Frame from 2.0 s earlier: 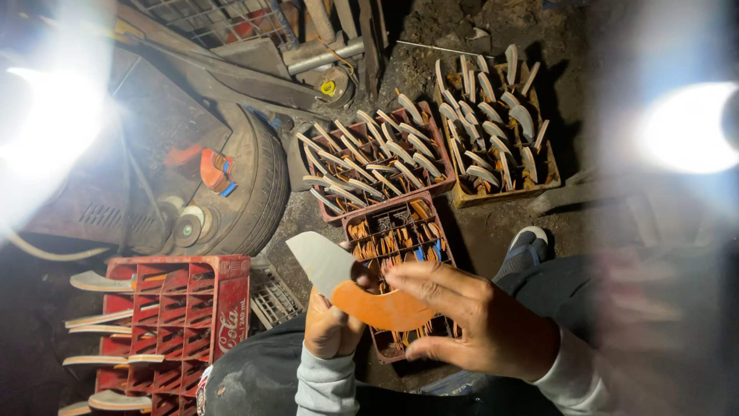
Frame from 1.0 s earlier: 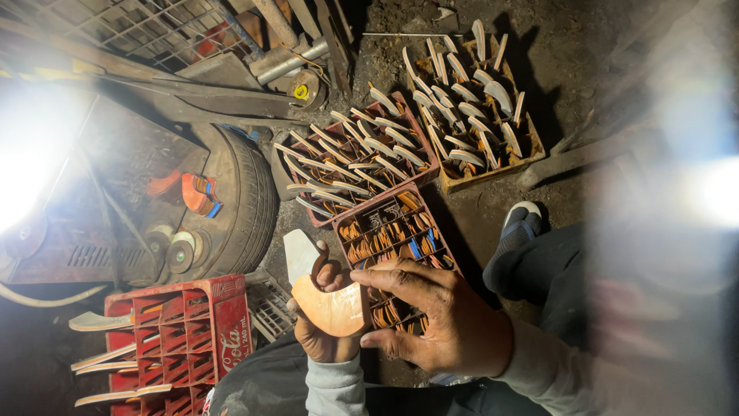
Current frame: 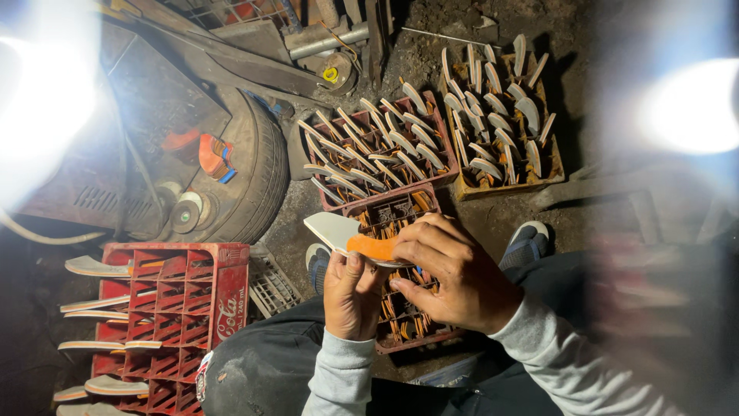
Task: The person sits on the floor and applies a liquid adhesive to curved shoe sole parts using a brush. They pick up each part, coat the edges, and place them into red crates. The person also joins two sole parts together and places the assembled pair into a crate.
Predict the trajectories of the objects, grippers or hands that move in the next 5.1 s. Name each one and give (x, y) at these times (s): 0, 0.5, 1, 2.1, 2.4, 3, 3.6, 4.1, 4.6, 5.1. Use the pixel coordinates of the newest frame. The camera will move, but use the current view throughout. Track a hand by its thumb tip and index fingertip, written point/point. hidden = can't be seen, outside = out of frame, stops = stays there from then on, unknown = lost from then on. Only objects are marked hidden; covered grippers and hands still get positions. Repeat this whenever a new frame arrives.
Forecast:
grey curved sole part: (341, 235) (363, 235) (416, 308) (421, 255) (421, 254) (418, 251) (384, 215) (398, 235) (405, 232) (403, 258)
orange curved sole piece: (375, 247) (393, 234) hidden hidden hidden hidden hidden hidden hidden hidden
orange curved sole piece: hidden hidden hidden hidden hidden hidden (450, 237) (450, 251) (460, 240) (438, 282)
left hand: (355, 254)/(357, 228) (348, 258)/(367, 234) (398, 277)/(437, 308) (417, 280)/(430, 258) (416, 282)/(429, 258) (415, 278)/(418, 266) (389, 238)/(395, 220) (417, 261)/(413, 248) (403, 251)/(417, 255) (374, 244)/(412, 259)
right hand: (400, 286)/(398, 257) (408, 247)/(397, 231) (440, 279)/(438, 288) (468, 185)/(462, 175) (472, 185)/(464, 175) (468, 174)/(461, 167) (470, 242)/(456, 235) (454, 235)/(455, 226) (469, 220)/(450, 226) (441, 280)/(430, 258)

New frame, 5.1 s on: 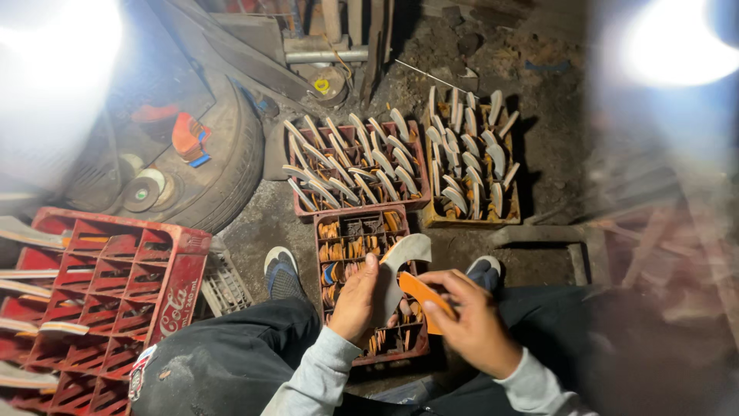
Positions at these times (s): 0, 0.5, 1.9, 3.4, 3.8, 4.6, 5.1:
grey curved sole part: (396, 272) (407, 285) (418, 304) (406, 314) (404, 314) (394, 328) (413, 334)
orange curved sole piece: (427, 299) (446, 289) (444, 298) (432, 286) (430, 283) (437, 293) (437, 318)
left hand: (371, 253)/(403, 274) (385, 267)/(416, 294) (423, 320)/(435, 318) (381, 291)/(407, 311) (379, 290)/(403, 305) (378, 283)/(417, 308) (397, 295)/(428, 335)
right hand: (430, 297)/(423, 275) (447, 304)/(445, 270) (453, 314)/(435, 287) (460, 322)/(476, 264) (460, 312)/(477, 263) (451, 332)/(461, 258) (449, 330)/(434, 300)

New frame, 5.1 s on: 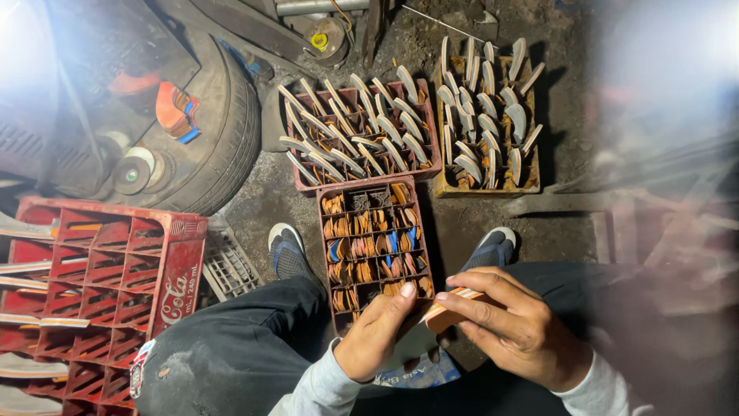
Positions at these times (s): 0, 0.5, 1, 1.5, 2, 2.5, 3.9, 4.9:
grey curved sole part: (421, 329) (419, 328) (421, 312) (404, 313) (409, 309) (413, 310) (436, 290) (421, 289)
orange curved sole piece: (448, 312) (445, 311) (438, 309) (438, 274) (438, 269) (446, 274) (435, 300) (423, 294)
left hand: (403, 287)/(438, 328) (412, 295)/(440, 331) (429, 315)/(443, 327) (399, 284)/(421, 309) (393, 279)/(419, 302) (402, 287)/(424, 304) (431, 317)/(427, 282) (411, 302)/(407, 279)
right hand: (461, 324)/(444, 294) (460, 322)/(438, 293) (455, 318)/(435, 290) (504, 304)/(506, 227) (509, 266)/(467, 278) (493, 266)/(464, 245) (446, 296)/(447, 280) (425, 295)/(423, 288)

